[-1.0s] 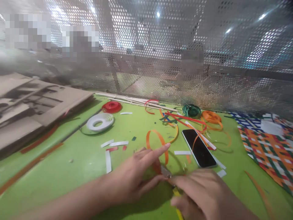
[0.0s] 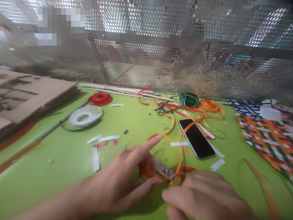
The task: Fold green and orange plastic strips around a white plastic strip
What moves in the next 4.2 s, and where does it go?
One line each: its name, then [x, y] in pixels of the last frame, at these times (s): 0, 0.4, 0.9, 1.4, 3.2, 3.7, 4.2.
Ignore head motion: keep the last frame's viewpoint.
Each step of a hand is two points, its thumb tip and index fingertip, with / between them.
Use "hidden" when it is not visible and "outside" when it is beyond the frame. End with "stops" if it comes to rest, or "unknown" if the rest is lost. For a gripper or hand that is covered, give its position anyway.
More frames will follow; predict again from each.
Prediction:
long orange plastic strip: [168, 159] [166, 159] [138, 149] [140, 174] [211, 122] [241, 106] [234, 116]
roll of white plastic strip: [86, 116] [86, 116] [86, 116] [86, 116] [87, 112] [90, 111] [90, 110]
left hand: [152, 179]/[162, 141] [153, 186]/[168, 161] [148, 157]/[157, 148] [149, 155]/[153, 157] [100, 119]/[93, 123] [97, 115]/[100, 118] [95, 116]/[101, 119]

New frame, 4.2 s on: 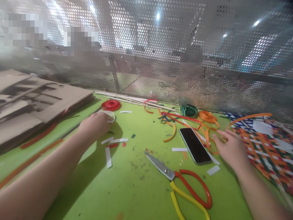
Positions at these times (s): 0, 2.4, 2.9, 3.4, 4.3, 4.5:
scissors with red and yellow handles: [172, 176] [188, 187] [203, 177] [207, 177] [206, 178] [209, 177]
long orange plastic strip: [227, 127] [225, 139] stops
roll of white plastic strip: [108, 116] [103, 120] stops
right hand: [214, 135]/[216, 133] [186, 186]/[188, 183] [201, 179]/[200, 177] [207, 180]/[207, 178] [205, 180]/[204, 179] [207, 179]/[208, 177]

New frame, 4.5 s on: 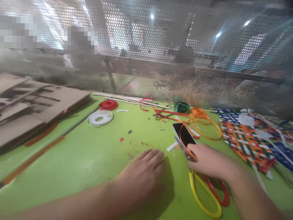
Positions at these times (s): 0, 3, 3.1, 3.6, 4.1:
scissors with red and yellow handles: [192, 159] [169, 157] [170, 156] stops
left hand: [165, 186]/[165, 163] [131, 158]/[133, 141] [127, 162]/[130, 145] [107, 125]/[106, 121] unknown
right hand: [193, 164]/[195, 162] [167, 155]/[169, 157] [167, 153]/[169, 156] [171, 151]/[171, 153] [170, 149]/[169, 149]

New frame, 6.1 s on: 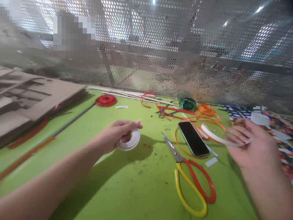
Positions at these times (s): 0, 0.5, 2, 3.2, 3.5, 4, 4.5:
roll of white plastic strip: [129, 139] [122, 149] [117, 154] [100, 133] stops
cut length of white plastic strip: [215, 137] [194, 132] [206, 131] [204, 170] [193, 163] [192, 200] outside
left hand: [141, 122]/[141, 131] [142, 131]/[140, 143] [136, 146]/[128, 154] [151, 157]/[160, 145] [151, 154]/[155, 155] [154, 184]/[160, 188] [149, 194]/[153, 199]
right hand: [238, 119]/[241, 124] [257, 117]/[248, 112] [204, 128]/[201, 131] [180, 154]/[170, 149] [205, 141]/[182, 155] [176, 184]/[176, 175] unknown

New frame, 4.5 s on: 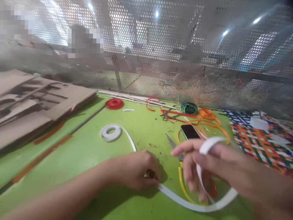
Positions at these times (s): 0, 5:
cut length of white plastic strip: [201, 208] [157, 135]
left hand: [157, 186]/[160, 191] [157, 176]/[151, 185]

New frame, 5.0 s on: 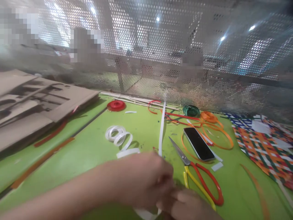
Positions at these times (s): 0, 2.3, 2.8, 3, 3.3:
cut length of white plastic strip: [162, 137] [160, 167] [161, 170] [161, 172] [146, 149]
left hand: [164, 181]/[158, 191] [165, 167]/[171, 148] unknown

